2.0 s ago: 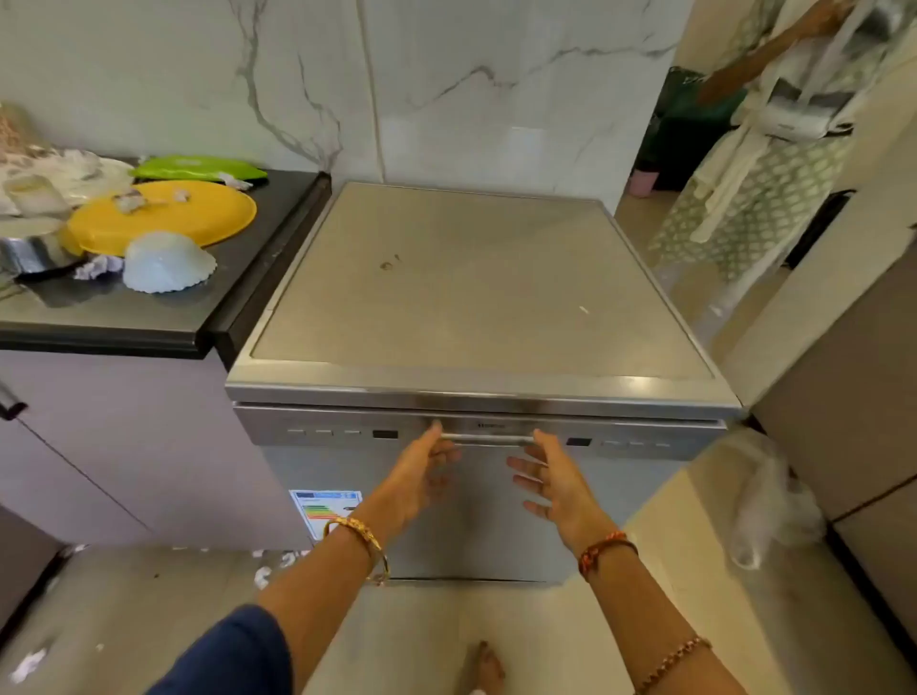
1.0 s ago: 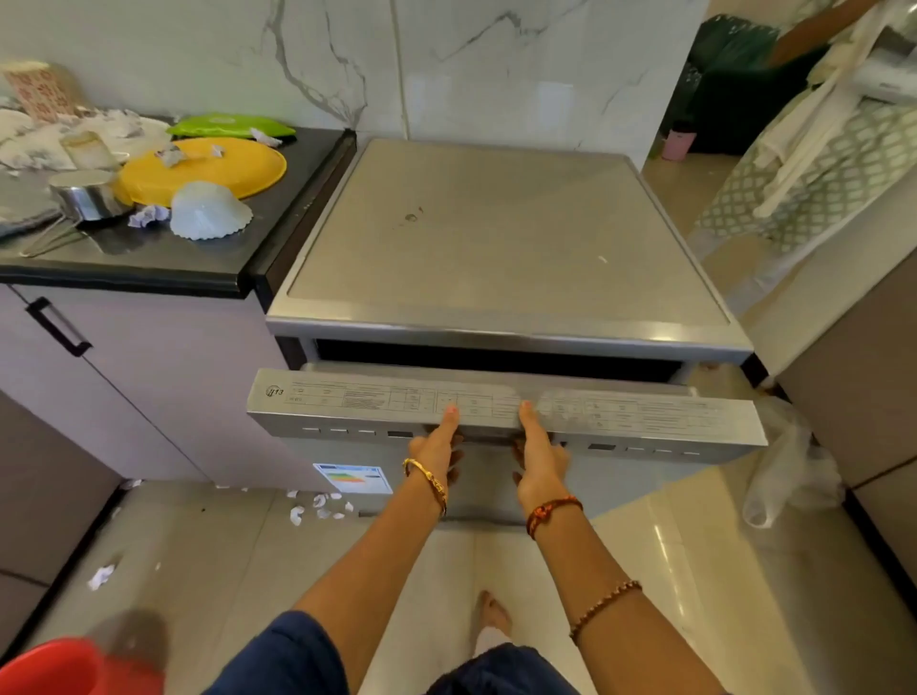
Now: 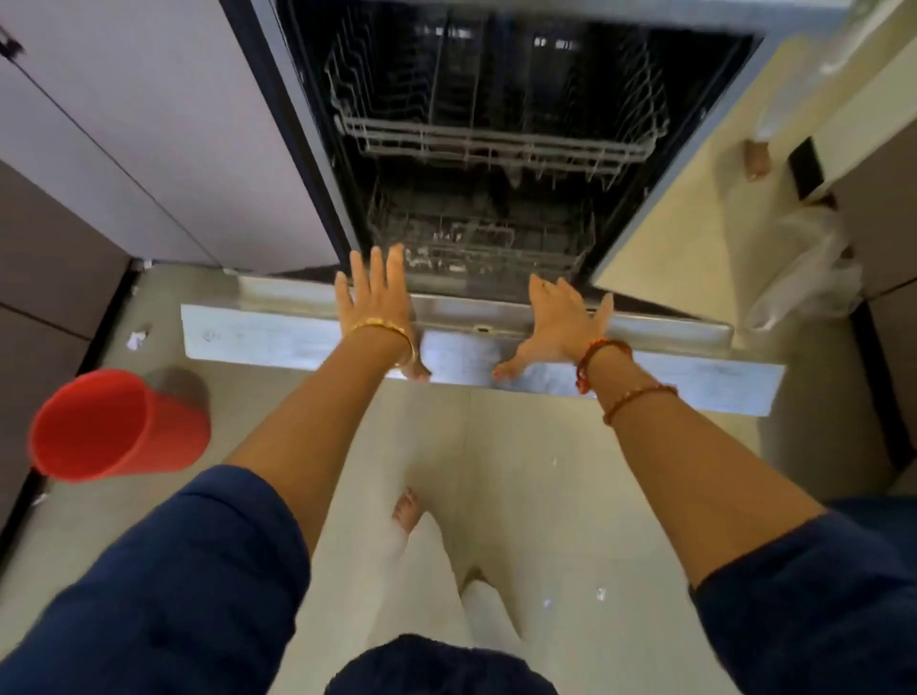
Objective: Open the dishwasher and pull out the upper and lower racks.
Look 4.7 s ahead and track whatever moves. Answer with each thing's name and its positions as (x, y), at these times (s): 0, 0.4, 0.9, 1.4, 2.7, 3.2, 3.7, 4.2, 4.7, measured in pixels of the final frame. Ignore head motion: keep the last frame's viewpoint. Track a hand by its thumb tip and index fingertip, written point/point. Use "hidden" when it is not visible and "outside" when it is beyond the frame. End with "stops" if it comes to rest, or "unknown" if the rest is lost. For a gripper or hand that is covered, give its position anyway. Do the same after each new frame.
stainless steel dishwasher door: (473, 337) (468, 395) (459, 413) stops
upper wire dishwasher rack: (494, 86) (494, 86) (494, 86) (494, 86) (494, 86) (494, 86) (480, 155) (480, 185) (480, 206)
left hand: (418, 377)/(390, 252) (419, 507)/(395, 432) (422, 536)/(400, 502) (416, 552)/(407, 514) (418, 215)/(431, 196) (386, 157)/(388, 102) (393, 180)/(393, 169) (372, 269)/(373, 260) (367, 310)/(362, 296)
right hand: (493, 378)/(536, 281) (470, 509)/(507, 424) (461, 566)/(486, 509) (455, 569)/(478, 520) (583, 279)/(616, 192) (462, 168)/(496, 111) (468, 189)/(501, 179) (454, 281)/(494, 285) (450, 322)/(490, 321)

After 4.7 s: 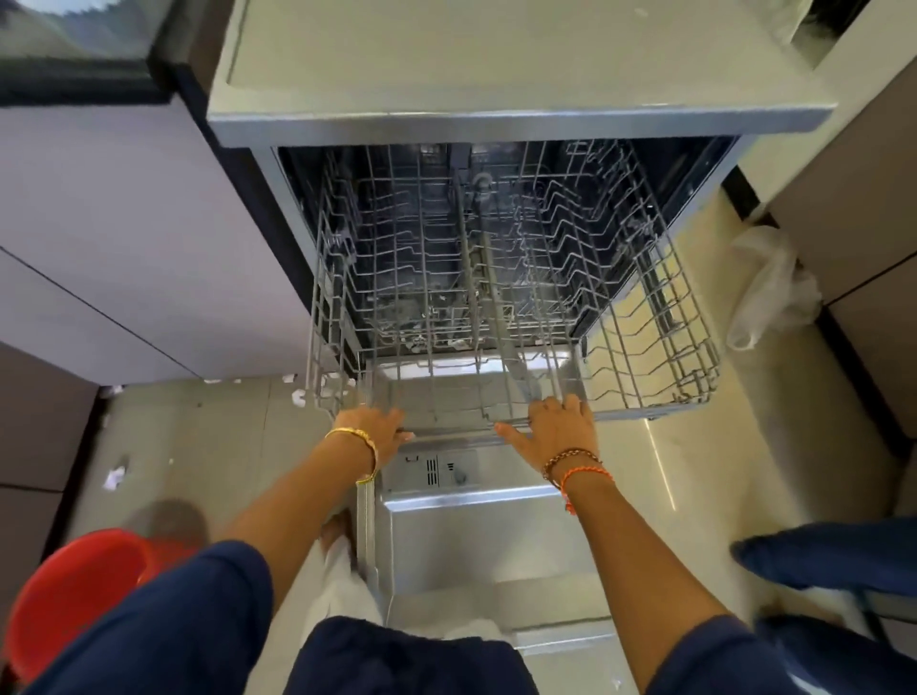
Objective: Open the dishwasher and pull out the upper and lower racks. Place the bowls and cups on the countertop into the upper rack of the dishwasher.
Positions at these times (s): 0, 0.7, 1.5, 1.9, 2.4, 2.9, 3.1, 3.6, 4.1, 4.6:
upper wire dishwasher rack: (494, 287) (501, 304) (377, 246) stops
left hand: (407, 425)/(393, 405) (393, 463)/(389, 435) outside outside outside outside outside outside outside outside
right hand: (499, 423)/(533, 409) (508, 434)/(518, 408) (25, 21)/outside outside outside outside outside outside outside outside

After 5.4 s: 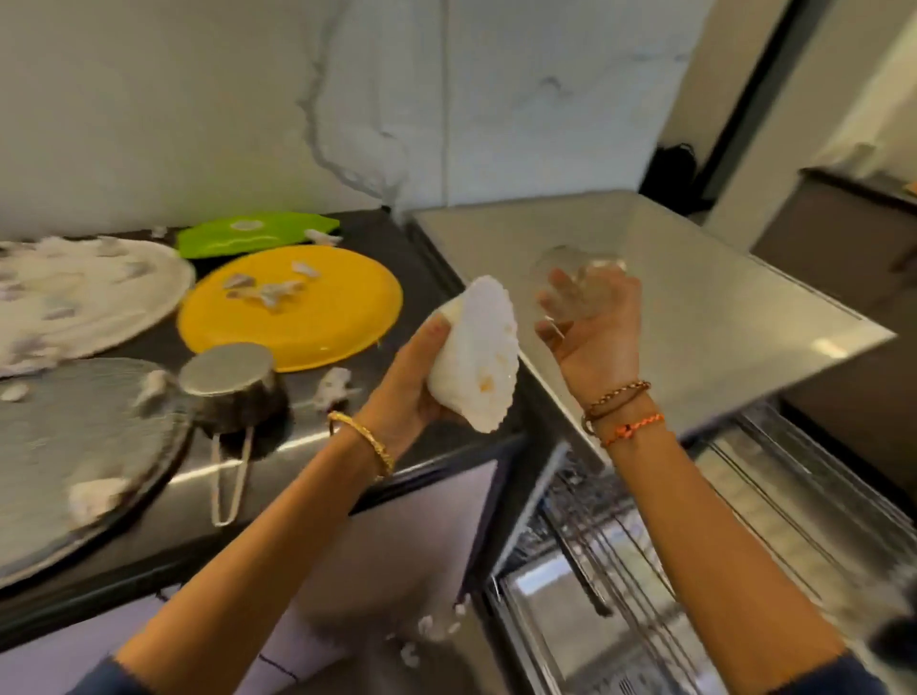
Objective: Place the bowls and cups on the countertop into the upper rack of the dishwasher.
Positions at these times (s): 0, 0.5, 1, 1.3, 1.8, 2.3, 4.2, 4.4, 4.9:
white scalloped bowl: (476, 354) (782, 526) (654, 504) (605, 518) (594, 508) stops
small clear glass: (576, 284) (892, 461) (710, 515) (673, 488) (616, 479) (623, 472) (615, 461) (642, 442) (622, 461)
left hand: (443, 344)/(476, 317) (827, 531)/(793, 484) (689, 528)/(646, 477) (629, 545)/(596, 490) (616, 531)/(583, 480) (618, 534)/(581, 468) (600, 497)/(595, 476) (596, 504)/(592, 476) (593, 510)/(577, 477)
right hand: (589, 269)/(576, 274) outside/(868, 454) (705, 504)/(696, 507) (657, 491)/(672, 472) (612, 487)/(609, 456) (633, 491)/(636, 448) (613, 476)/(618, 426) (652, 437)/(661, 434) (617, 483)/(617, 446)

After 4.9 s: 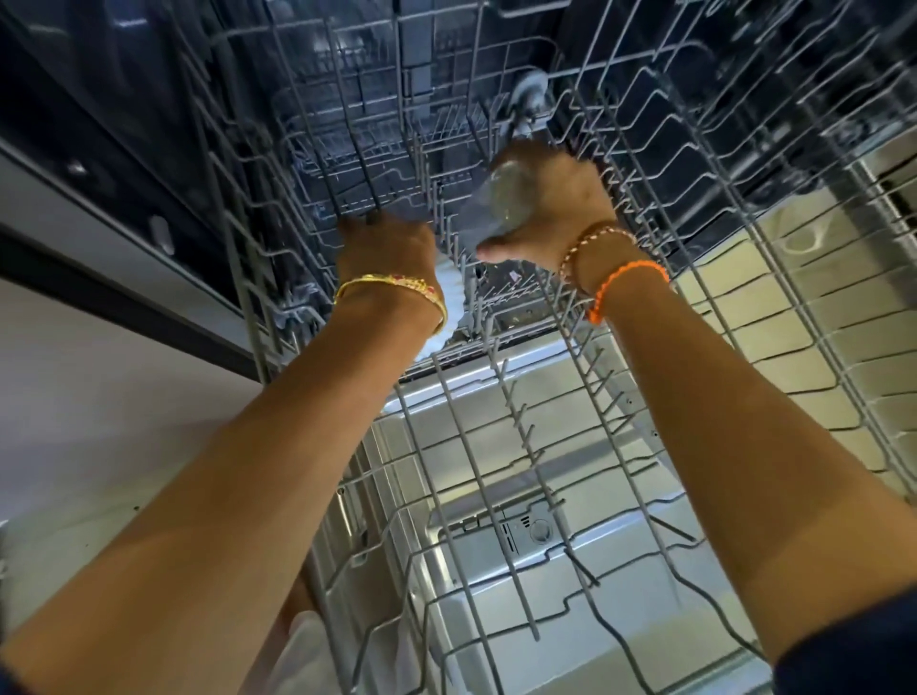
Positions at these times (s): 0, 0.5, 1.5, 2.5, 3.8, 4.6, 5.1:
white scalloped bowl: (430, 298) (431, 298) (438, 296) (400, 290) stops
small clear glass: (497, 203) (486, 259) (504, 255) stops
left hand: (403, 303)/(389, 236) (410, 300)/(398, 234) (450, 312)/(452, 187) unknown
right hand: (473, 251)/(498, 171) (490, 299)/(467, 208) (499, 320)/(575, 202) unknown

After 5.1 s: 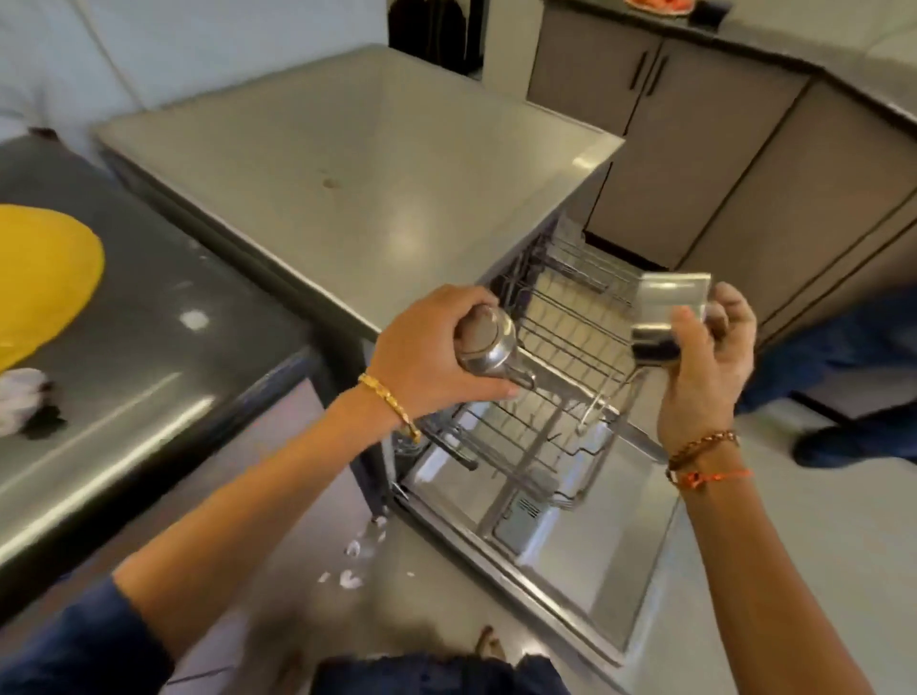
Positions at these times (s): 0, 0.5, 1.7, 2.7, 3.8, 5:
steel pot with long wire handle: (671, 317) (544, 391) (518, 413) (506, 441) (520, 427) hidden
small steel cup: (489, 341) (502, 360) (514, 363) (488, 369) (512, 358) hidden
left hand: (526, 400)/(499, 313) (519, 401)/(497, 344) (539, 393)/(508, 343) (511, 453)/(486, 416) (515, 400)/(501, 390) unknown
right hand: (677, 299)/(711, 287) (535, 418)/(536, 370) (520, 400)/(508, 354) (488, 384)/(475, 348) (532, 351)/(537, 336) outside

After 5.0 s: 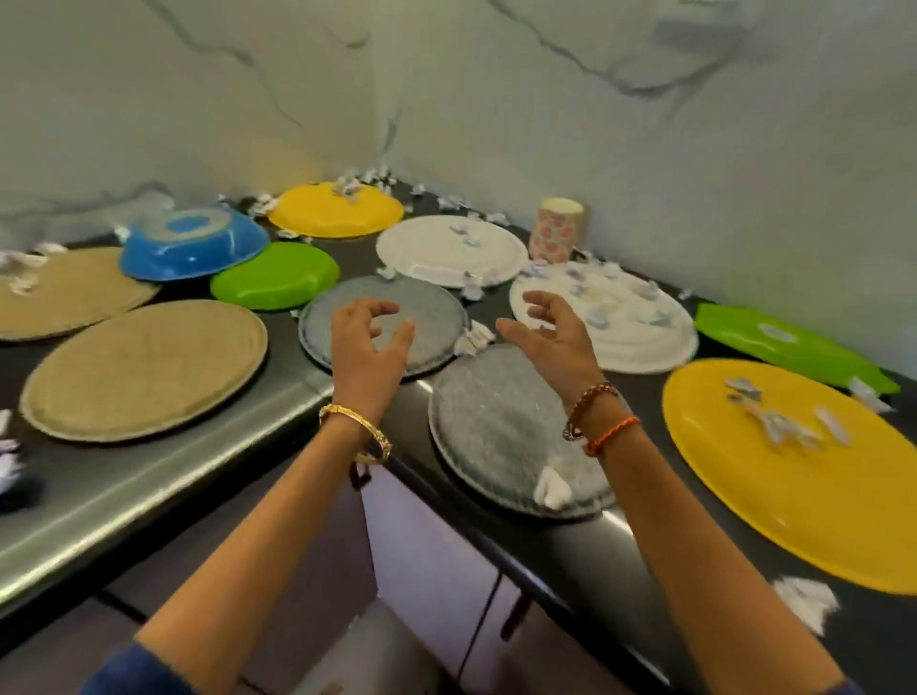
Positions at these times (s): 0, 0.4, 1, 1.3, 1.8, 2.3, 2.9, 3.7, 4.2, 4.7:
white mug with red flowers: (556, 231) (546, 207) (519, 194) (372, 201) (202, 218) (137, 237) (314, 181) hidden hidden hidden
white mug with red flowers: hidden hidden hidden hidden outside outside (217, 152) outside hidden outside
left hand: (408, 317)/(401, 306) (443, 254)/(441, 255) (403, 226)/(403, 224) (321, 235)/(313, 219) outside outside (249, 156)/(234, 122) outside unknown
right hand: (497, 316)/(518, 293) (519, 227)/(567, 215) (495, 183)/(539, 180) (361, 211)/(388, 196) (189, 232)/(218, 200) (132, 266)/(162, 219) (286, 201)/(346, 149) unknown

